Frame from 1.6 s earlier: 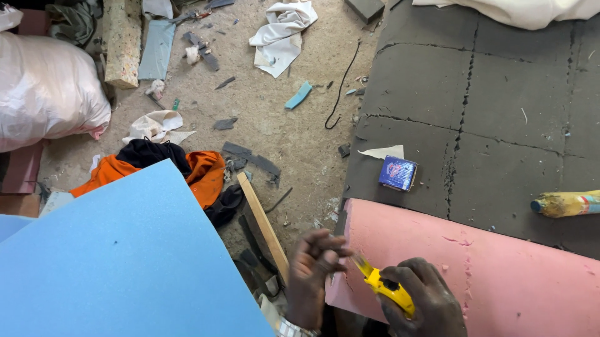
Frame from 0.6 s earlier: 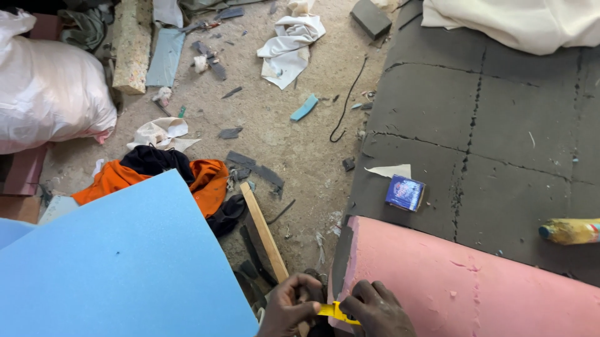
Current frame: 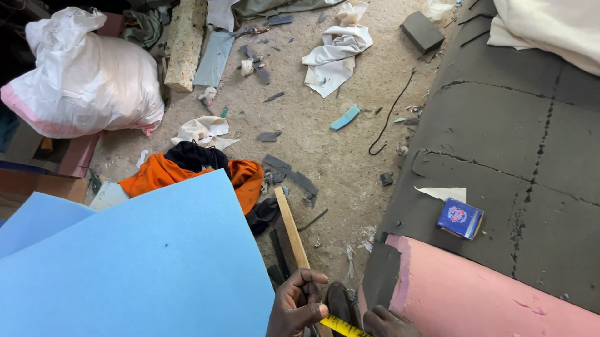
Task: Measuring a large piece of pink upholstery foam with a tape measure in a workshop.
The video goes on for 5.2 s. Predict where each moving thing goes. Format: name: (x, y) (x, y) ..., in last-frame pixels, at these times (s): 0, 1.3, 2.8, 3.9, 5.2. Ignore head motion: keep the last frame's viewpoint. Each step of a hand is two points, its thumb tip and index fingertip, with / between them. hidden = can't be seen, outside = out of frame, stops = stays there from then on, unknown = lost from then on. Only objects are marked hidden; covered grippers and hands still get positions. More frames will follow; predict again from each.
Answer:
golden-yellow tape measure: (367, 334) (349, 299) outside outside outside
left hand: (328, 299)/(326, 280) (203, 271)/(227, 258) outside outside outside
right hand: outside/(365, 327) (309, 253)/(325, 258) outside outside outside

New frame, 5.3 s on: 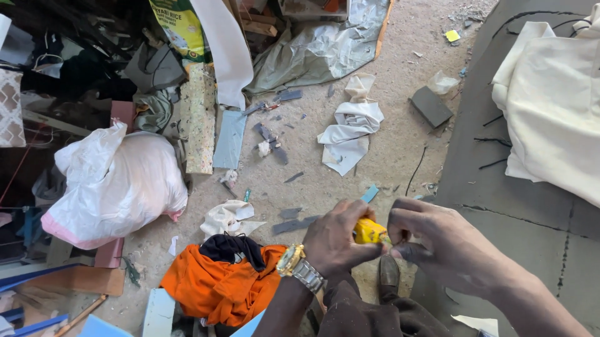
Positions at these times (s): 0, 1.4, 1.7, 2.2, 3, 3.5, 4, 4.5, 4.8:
golden-yellow tape measure: (369, 232) (389, 246) (470, 237) (518, 242) (495, 244) (533, 270) (483, 238) (366, 167) (321, 127)
left hand: (388, 247)/(371, 222) (375, 232)/(350, 201) (357, 237)/(353, 218) (385, 240)/(381, 224) (438, 246)/(425, 227) (434, 255)/(423, 233) (470, 276)/(430, 215) (387, 180)/(374, 141) (336, 138)/(332, 106)
right hand: (383, 253)/(405, 247) (386, 252)/(374, 217) (460, 235)/(470, 211) (509, 229)/(522, 226) (491, 236)/(500, 227) (537, 262)/(546, 257) (484, 228)/(489, 226) (362, 147)/(379, 160) (333, 111)/(351, 105)

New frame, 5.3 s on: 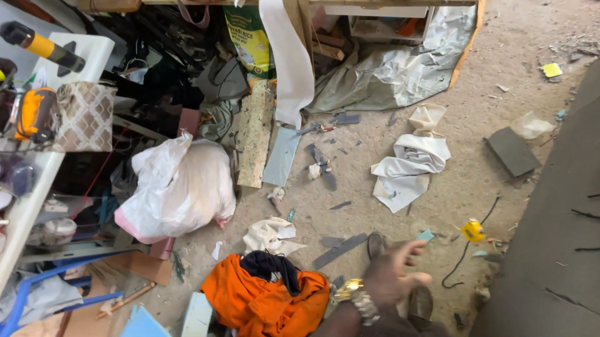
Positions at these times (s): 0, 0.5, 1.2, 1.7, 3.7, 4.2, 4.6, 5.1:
left hand: (429, 279)/(427, 242) outside/(395, 325) (270, 279)/(274, 256) (241, 270)/(253, 250) outside outside unknown
right hand: (513, 267)/(509, 260) (458, 294)/(447, 285) (274, 267)/(272, 265) (242, 264)/(246, 260) outside/(165, 336) unknown

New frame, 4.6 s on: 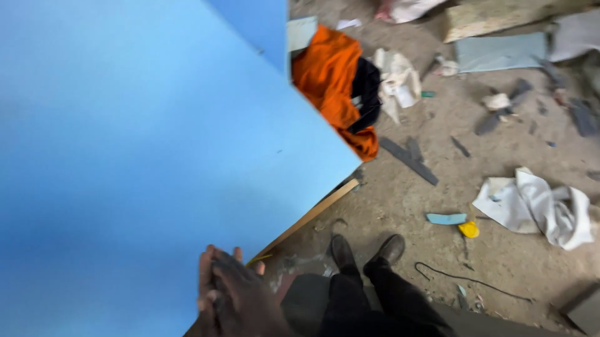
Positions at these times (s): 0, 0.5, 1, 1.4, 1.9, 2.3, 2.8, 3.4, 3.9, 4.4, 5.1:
neon-yellow tape measure: (268, 267) (268, 267) (268, 267) (268, 267) (268, 267) (249, 243) (276, 285) (273, 309) (295, 315) (269, 310) (350, 261)
right hand: (210, 283)/(204, 266) outside outside outside (240, 314)/(228, 309) (245, 292)/(233, 296) outside outside outside outside outside

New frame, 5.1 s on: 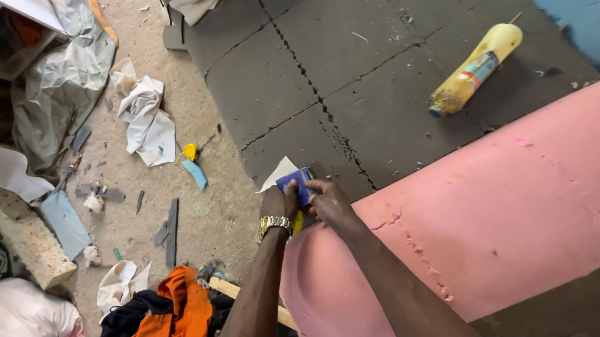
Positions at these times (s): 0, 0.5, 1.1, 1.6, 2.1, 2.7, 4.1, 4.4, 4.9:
neon-yellow tape measure: (296, 223) (300, 214) (308, 206) (291, 199) (287, 215) (292, 220) (280, 241) (295, 310) outside
small blue cardboard box: (297, 185) (304, 176) (315, 172) (321, 166) (319, 168) (317, 168) (324, 172) stops
left hand: (295, 180)/(281, 196) (318, 168)/(295, 186) (330, 163)/(293, 171) (297, 166)/(300, 158) (287, 191)/(296, 171) (288, 194)/(295, 175) (277, 198)/(276, 181) (257, 261)/(298, 213) outside/(413, 309)
right hand: (314, 200)/(306, 187) (312, 198)/(308, 183) (341, 195)/(330, 171) (344, 163)/(336, 159) (331, 167)/(331, 160) (330, 173)/(329, 167) (341, 177)/(343, 177) (330, 273)/(319, 250) outside

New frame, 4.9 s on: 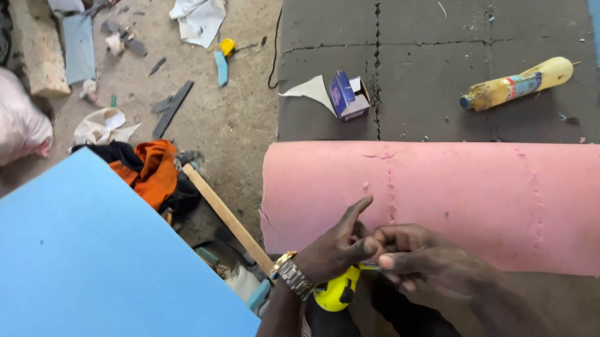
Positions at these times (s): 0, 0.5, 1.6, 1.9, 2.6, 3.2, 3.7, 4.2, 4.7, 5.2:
neon-yellow tape measure: (337, 288) (269, 333) (271, 300) (252, 271) (283, 277) (296, 274) (292, 312) (240, 287) (250, 268) (252, 258)
left hand: (371, 242)/(370, 197) (294, 311)/(304, 317) (283, 281)/(289, 277) (272, 263)/(280, 258) (301, 266)/(302, 265) (310, 260)/(309, 262) (309, 282)/(308, 280) (265, 250)/(261, 247) (255, 230)/(263, 227) (258, 239)/(265, 238)
right hand: (378, 264)/(372, 256) (426, 280)/(416, 268) (396, 240)/(390, 235) (419, 221)/(413, 219) (406, 245)/(398, 236) (415, 267)/(412, 260) (399, 302)/(396, 291) (381, 262)/(383, 245) (385, 259)/(393, 236) (407, 276)/(402, 267)

